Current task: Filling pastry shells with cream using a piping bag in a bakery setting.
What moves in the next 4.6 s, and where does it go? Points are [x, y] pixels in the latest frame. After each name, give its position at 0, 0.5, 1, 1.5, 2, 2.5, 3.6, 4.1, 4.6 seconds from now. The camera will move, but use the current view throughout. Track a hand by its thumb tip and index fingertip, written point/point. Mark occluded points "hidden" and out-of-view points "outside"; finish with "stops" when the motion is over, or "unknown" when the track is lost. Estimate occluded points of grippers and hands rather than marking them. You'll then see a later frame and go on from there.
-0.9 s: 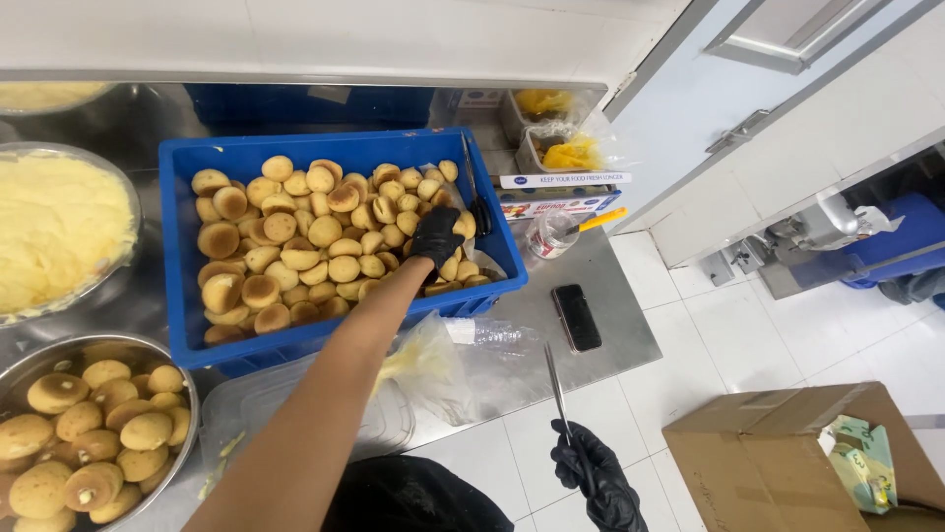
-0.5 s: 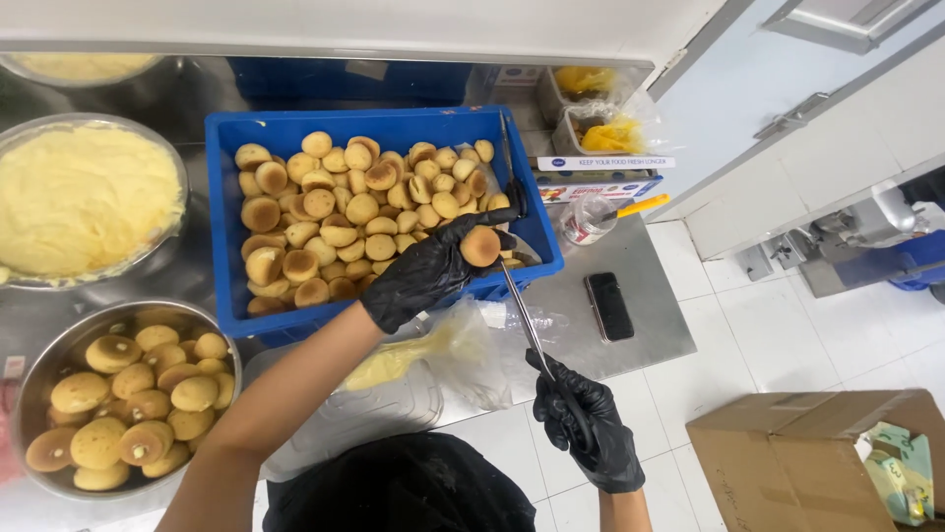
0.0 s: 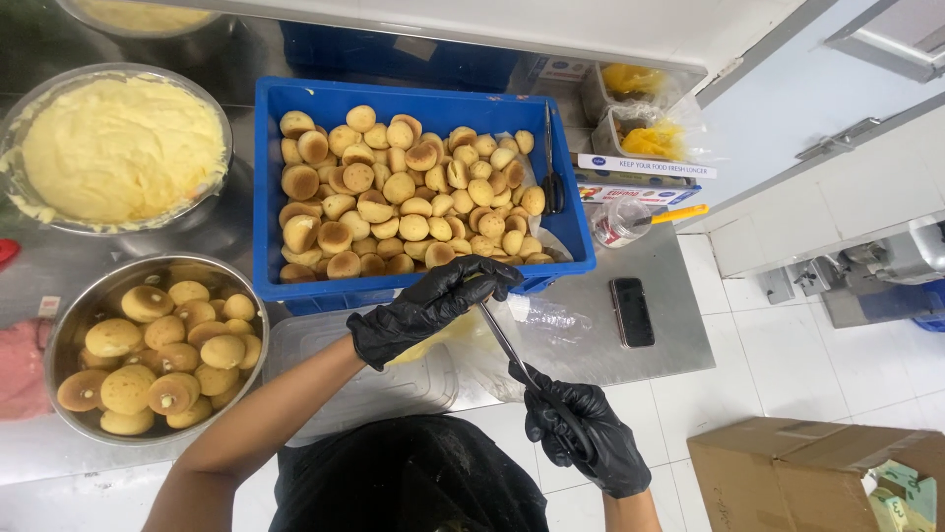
metal scissors with black handles: [524, 372] [522, 391] [587, 375] [565, 363] [531, 342] [481, 360] [519, 358] [460, 339] [361, 307]
small round browned pastry shell: [473, 255] [417, 276] [355, 354] [342, 343] [327, 330] stops
small round browned pastry shell: hidden hidden hidden hidden [487, 264] hidden [330, 370] [301, 389] [321, 387]
left hand: [494, 286]/[514, 288] [419, 263]/[438, 248] [361, 354]/[360, 334] [498, 232]/[508, 219] [485, 242]/[515, 250] [460, 292]/[465, 284] [309, 356]/[331, 344] [278, 390]/[293, 352] [289, 385]/[306, 347]
right hand: [552, 395]/[538, 406] [573, 413]/[539, 402] [619, 410]/[604, 400] [592, 396]/[577, 388] [562, 383]/[545, 361] [524, 399]/[510, 388] [516, 406]/[519, 374] [430, 323]/[420, 324] [486, 334]/[473, 316]

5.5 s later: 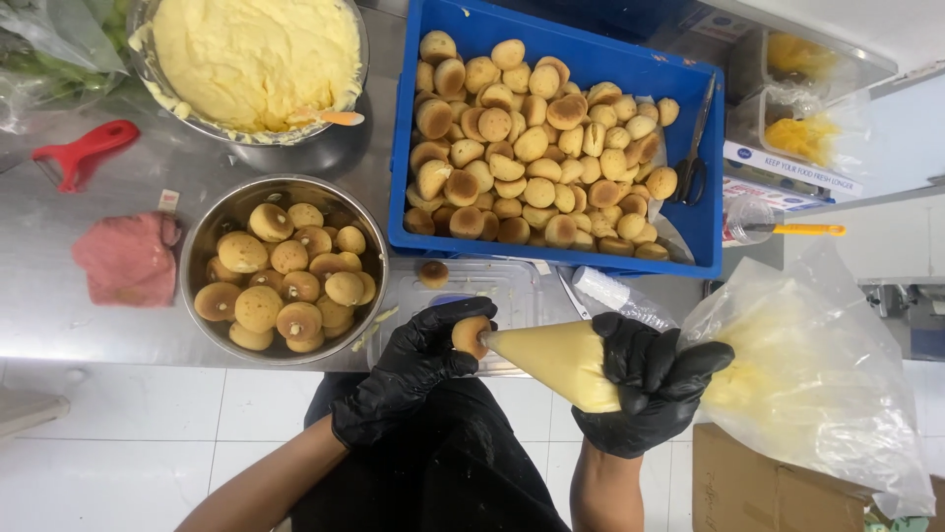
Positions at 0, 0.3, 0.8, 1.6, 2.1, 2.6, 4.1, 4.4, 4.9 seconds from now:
piping bag of yellow cream: [657, 369] [653, 354] [652, 340] [662, 317] [662, 314] [657, 339] [658, 379] [655, 376] [687, 338]
small round browned pastry shell: [431, 273] [431, 273] [431, 273] [431, 273] [431, 273] hidden [489, 346] [488, 347] [476, 332]
small round browned pastry shell: [471, 337] [470, 330] [467, 323] [470, 326] [406, 277] [337, 224] stops
left hand: [478, 363]/[481, 306] [473, 357]/[476, 300] [468, 352]/[470, 291] [476, 354]/[475, 293] [387, 287]/[434, 262] [461, 294]/[448, 256] [500, 366]/[505, 306] [498, 365]/[504, 308] [491, 361]/[494, 296]
right hand: [663, 381]/[650, 385] [672, 359]/[656, 364] [717, 320]/[649, 364] [732, 282]/[667, 334] [721, 303]/[677, 267] [693, 325]/[660, 318] [690, 357]/[621, 388] [685, 354]/[618, 387] [752, 312]/[692, 353]

